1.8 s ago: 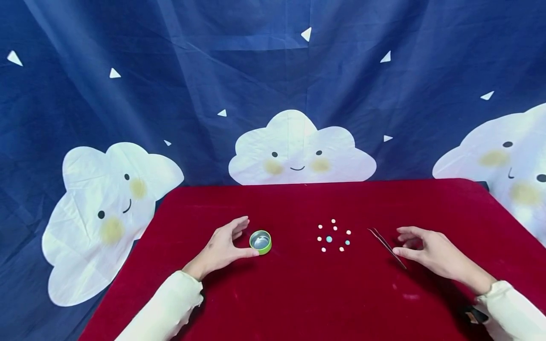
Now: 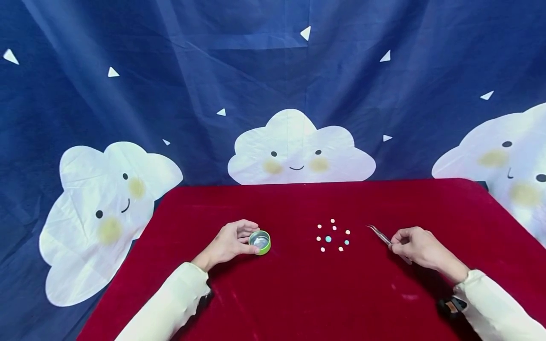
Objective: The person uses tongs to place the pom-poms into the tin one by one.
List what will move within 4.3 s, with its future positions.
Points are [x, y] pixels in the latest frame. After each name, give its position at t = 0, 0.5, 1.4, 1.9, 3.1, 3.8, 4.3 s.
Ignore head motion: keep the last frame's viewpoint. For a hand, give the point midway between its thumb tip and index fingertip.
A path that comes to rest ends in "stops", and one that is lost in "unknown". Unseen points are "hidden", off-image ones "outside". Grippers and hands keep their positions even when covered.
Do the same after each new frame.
metal tweezers: [387, 242] [368, 229] [354, 232] [351, 230] [339, 224] [319, 221] [304, 222]
light blue pom-pom: [328, 239] [328, 239] [328, 239] [328, 239] [318, 231] [296, 231] [281, 232]
right hand: [393, 252] [375, 238] [360, 237] [355, 235] [344, 228] [323, 225] [307, 226]

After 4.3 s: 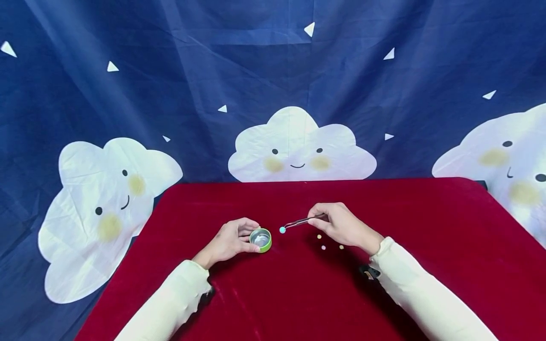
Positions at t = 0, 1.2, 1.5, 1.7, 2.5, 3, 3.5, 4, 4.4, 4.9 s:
metal tweezers: [305, 220] [284, 226] [285, 227] [287, 228] [300, 223] [318, 221] [332, 221] [339, 225] stops
light blue pom-pom: [282, 230] [264, 239] [264, 239] [264, 241] hidden hidden hidden hidden hidden hidden
right hand: [308, 225] [286, 230] [286, 231] [288, 231] [299, 228] [320, 226] [334, 226] [342, 230] stops

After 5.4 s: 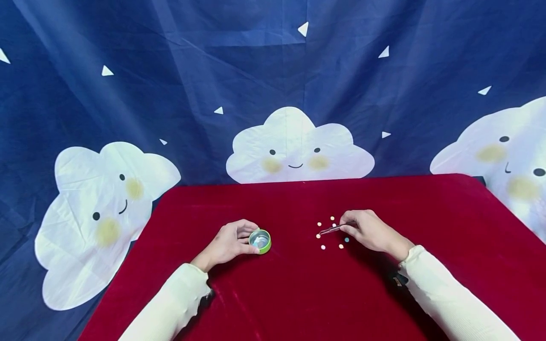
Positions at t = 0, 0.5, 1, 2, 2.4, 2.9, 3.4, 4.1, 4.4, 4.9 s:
metal tweezers: [339, 227] [336, 224] [330, 221] [307, 219] [296, 219] [285, 222] [283, 226] [295, 224] [304, 223] [320, 219]
pale yellow pom-pom: [318, 236] [316, 234] [309, 230] [287, 229] [276, 231] [265, 235] [264, 240] [262, 242] hidden hidden
right hand: [341, 230] [338, 227] [333, 225] [310, 222] [298, 223] [286, 225] [284, 228] [295, 230] [305, 229] [322, 224]

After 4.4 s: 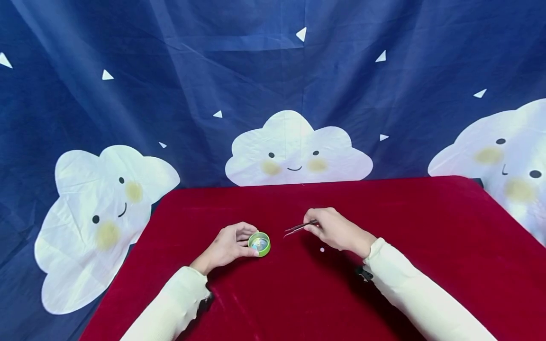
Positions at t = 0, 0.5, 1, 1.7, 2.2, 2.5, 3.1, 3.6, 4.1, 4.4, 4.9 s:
metal tweezers: [303, 225] [319, 221] [332, 223] [341, 227] [340, 231] [343, 235] stops
right hand: [304, 231] [321, 226] [334, 228] [343, 232] [341, 236] [345, 241] stops

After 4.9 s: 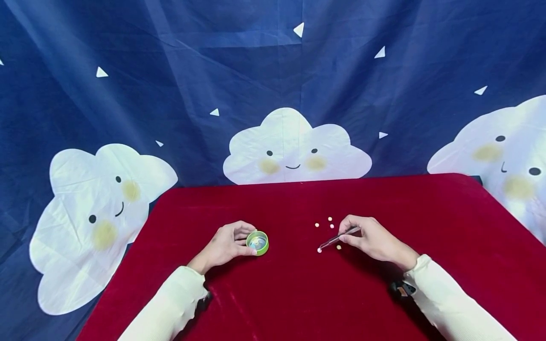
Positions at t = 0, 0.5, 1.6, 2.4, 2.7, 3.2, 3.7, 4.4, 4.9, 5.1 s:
metal tweezers: [339, 237] [334, 229] [301, 222] [279, 225] [280, 229] [283, 229] [284, 228] [296, 222] [325, 220] [332, 218]
pale pink pom-pom: [319, 250] [313, 242] [282, 235] [261, 239] [262, 243] [262, 243] hidden hidden hidden hidden
right hand: [340, 240] [335, 233] [302, 224] [280, 228] [281, 231] [285, 233] [287, 230] [297, 226] [328, 224] [334, 223]

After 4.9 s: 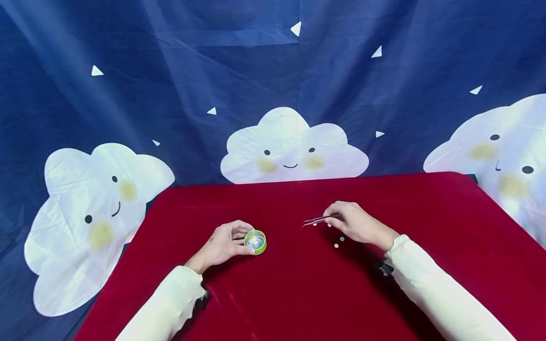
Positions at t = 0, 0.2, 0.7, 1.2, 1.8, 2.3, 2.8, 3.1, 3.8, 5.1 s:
metal tweezers: [322, 219] [329, 217] [336, 217] [334, 217] [332, 215] [324, 215] [313, 216] [307, 217] [285, 223] [287, 226]
pale yellow pom-pom: [315, 224] [315, 224] [315, 224] [315, 224] [313, 222] [305, 222] [294, 224] [287, 225] [266, 234] hidden
right hand: [325, 223] [332, 222] [338, 221] [337, 221] [334, 219] [327, 218] [315, 218] [308, 220] [286, 227] [288, 229]

